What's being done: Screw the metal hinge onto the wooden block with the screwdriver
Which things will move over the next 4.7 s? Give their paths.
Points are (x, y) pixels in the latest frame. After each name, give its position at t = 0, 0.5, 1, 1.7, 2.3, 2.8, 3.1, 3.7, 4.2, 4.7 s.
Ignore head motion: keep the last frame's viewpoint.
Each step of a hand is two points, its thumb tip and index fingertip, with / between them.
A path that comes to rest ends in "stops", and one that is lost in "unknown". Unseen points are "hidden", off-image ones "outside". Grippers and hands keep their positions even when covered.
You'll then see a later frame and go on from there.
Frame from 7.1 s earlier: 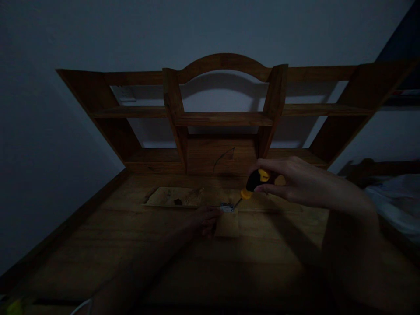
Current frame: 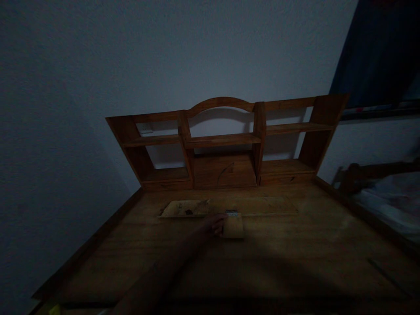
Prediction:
yellow and black screwdriver: hidden (337, 279) (342, 289) outside (285, 281) (273, 263) (273, 266) (334, 254) stops
small wooden block with metal hinge: (233, 226) (233, 228) (233, 228) (233, 228) (233, 228) (233, 228) (232, 227) (231, 217) (230, 203) (229, 207)

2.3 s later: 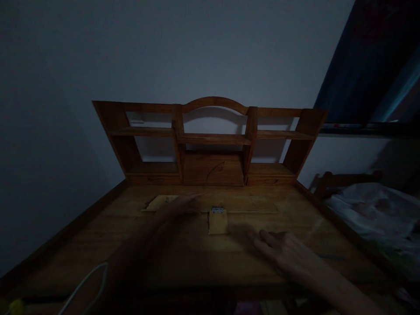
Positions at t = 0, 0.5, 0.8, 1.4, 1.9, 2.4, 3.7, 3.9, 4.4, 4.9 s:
yellow and black screwdriver: (261, 270) (251, 256) (251, 258) (304, 248) (306, 248) stops
small wooden block with metal hinge: (218, 222) (218, 222) (218, 221) (217, 212) (217, 200) (216, 203) (217, 201) (216, 207) (218, 225) (218, 225)
left hand: (199, 212)/(201, 194) (210, 223)/(217, 200) (211, 225)/(219, 213) (211, 216)/(215, 212) (216, 197)/(214, 192) (214, 203)/(215, 197) (220, 195)/(220, 189) (217, 207)/(223, 199) (208, 218)/(214, 200) (205, 215)/(209, 194)
right hand: (274, 248)/(248, 238) (240, 284)/(237, 271) (239, 279)/(243, 266) (304, 258)/(290, 251) (310, 262)/(293, 252) (307, 266)/(291, 254) (301, 266)/(295, 249) (301, 266)/(301, 245) (302, 266)/(300, 246) (303, 267)/(295, 248)

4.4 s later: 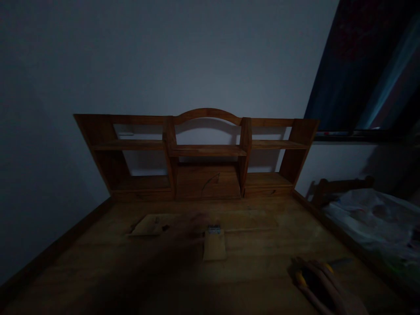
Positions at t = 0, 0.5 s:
left hand: (203, 240)/(209, 218) (200, 235)/(204, 210)

